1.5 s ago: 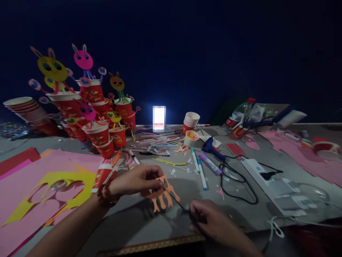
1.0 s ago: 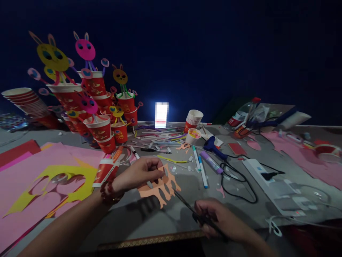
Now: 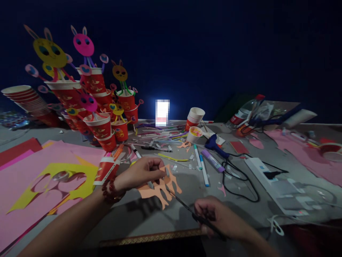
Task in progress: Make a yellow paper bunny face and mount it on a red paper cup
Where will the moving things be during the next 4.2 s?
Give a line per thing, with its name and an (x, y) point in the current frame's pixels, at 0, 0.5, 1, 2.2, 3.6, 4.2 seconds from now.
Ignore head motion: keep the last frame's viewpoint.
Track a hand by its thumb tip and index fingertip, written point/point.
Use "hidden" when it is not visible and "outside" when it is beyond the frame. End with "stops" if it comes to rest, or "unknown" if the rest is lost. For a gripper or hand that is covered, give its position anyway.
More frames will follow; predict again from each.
black-handled scissors: (191, 211) (191, 210) (191, 209) (191, 208) (186, 199) (185, 197)
orange paper sheet with cutouts: (160, 187) (161, 187) (161, 187) (161, 187) (167, 189) (169, 190)
left hand: (169, 174)/(162, 175) (170, 173)/(162, 175) (170, 173)/(162, 175) (169, 172)/(162, 174) (174, 170)/(168, 175) (176, 171)/(165, 177)
right hand: (198, 231)/(206, 220) (195, 229)/(206, 218) (197, 227)/(206, 218) (195, 224)/(206, 217) (190, 219)/(191, 213) (187, 216)/(187, 210)

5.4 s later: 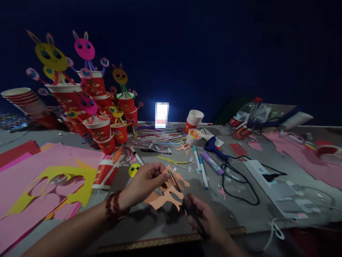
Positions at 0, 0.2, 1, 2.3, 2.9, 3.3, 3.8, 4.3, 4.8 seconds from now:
black-handled scissors: (184, 199) (184, 199) (183, 198) (196, 180) (203, 180) (188, 183) (207, 182) (192, 178) (200, 207)
orange paper sheet with cutouts: (168, 192) (168, 192) (167, 190) (168, 192) (162, 182) (160, 180) (164, 186) (168, 189) (167, 183)
left hand: (174, 173)/(166, 180) (173, 172)/(166, 179) (173, 172)/(164, 178) (175, 174)/(167, 180) (169, 167)/(162, 172) (166, 163)/(160, 169) (170, 170)/(165, 176) (173, 180)/(168, 183) (168, 171)/(166, 177)
right hand: (183, 215)/(190, 213) (183, 215)/(189, 212) (183, 213)/(186, 211) (180, 189)/(188, 181) (189, 187)/(194, 182) (186, 189)/(192, 189) (195, 184)/(200, 180) (177, 186)/(186, 180) (196, 219)/(197, 212)

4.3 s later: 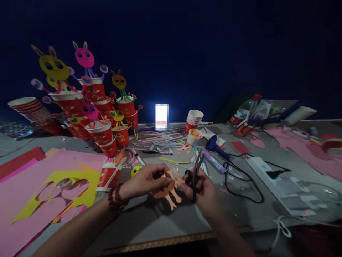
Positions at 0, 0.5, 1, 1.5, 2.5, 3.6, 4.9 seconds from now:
black-handled scissors: (193, 177) (202, 206) (190, 209) (190, 208) (190, 209) (195, 217) (192, 218)
left hand: (174, 180)/(170, 183) (169, 172)/(167, 177) (170, 173)/(168, 179) (171, 173)/(169, 179) (171, 174)/(169, 179) (169, 175)/(167, 181) (170, 181)/(167, 185)
right hand: (178, 186)/(187, 180) (199, 218)/(200, 212) (192, 225)/(194, 222) (189, 224)/(194, 220) (186, 223)/(194, 221) (200, 238)/(206, 229) (193, 242)/(206, 226)

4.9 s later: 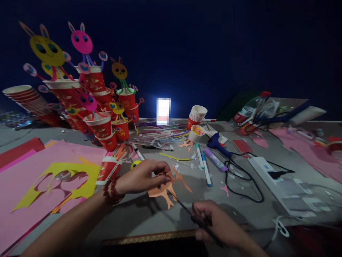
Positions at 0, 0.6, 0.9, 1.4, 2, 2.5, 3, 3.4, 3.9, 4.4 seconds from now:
black-handled scissors: (191, 215) (192, 214) (193, 215) (190, 212) (184, 201) (183, 200) (183, 200) (183, 201) stops
orange paper sheet with cutouts: (166, 190) (166, 190) (166, 190) (169, 186) stops
left hand: (171, 178)/(167, 182) (171, 179)/(169, 183) (170, 178)/(169, 182) (171, 172)/(169, 177) (170, 170)/(173, 167) (171, 169)/(172, 164) stops
right hand: (191, 239)/(205, 223) (192, 234)/(205, 221) (191, 236)/(206, 220) (191, 234)/(197, 222) (181, 221)/(187, 211) (180, 218)/(187, 210) (180, 219)/(189, 211) (183, 221)/(189, 212) (180, 222)/(192, 213) (178, 219)/(191, 212)

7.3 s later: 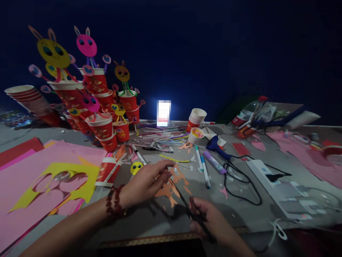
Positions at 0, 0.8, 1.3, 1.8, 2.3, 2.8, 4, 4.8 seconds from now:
black-handled scissors: (187, 206) (189, 208) (190, 208) (189, 209) (189, 208) (208, 190) (216, 172) (185, 174)
orange paper sheet with cutouts: (171, 188) (171, 189) (170, 192) (168, 194) (168, 192) (170, 185) (176, 169) (173, 169)
small orange paper piece: hidden hidden hidden hidden hidden hidden (200, 175) (171, 183)
left hand: (170, 173)/(175, 166) (171, 174)/(177, 167) (173, 177)/(178, 168) (174, 180)/(180, 173) (172, 176)/(178, 171) (171, 169)/(175, 164) (182, 156)/(183, 156) (173, 180)/(168, 182)
right hand: (184, 227)/(196, 217) (186, 228)/(199, 218) (189, 230)/(204, 217) (192, 233)/(206, 217) (193, 232)/(205, 218) (192, 205)/(195, 193) (201, 176)/(206, 173) (172, 187)/(178, 180)

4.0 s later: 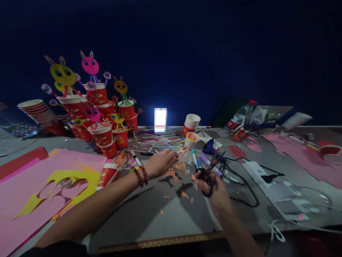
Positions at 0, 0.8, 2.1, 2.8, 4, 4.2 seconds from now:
black-handled scissors: (207, 173) (178, 176) (172, 174) (163, 188) stops
small orange paper piece: (193, 177) (165, 185) (163, 189) (151, 170) stops
left hand: (177, 160)/(178, 159) (166, 181)/(163, 183) (163, 193)/(161, 194) (152, 169)/(150, 173) stops
right hand: (194, 178)/(199, 175) (165, 189)/(172, 182) (162, 187)/(167, 178) (157, 197)/(165, 194) (156, 197)/(166, 195) (155, 195)/(166, 194)

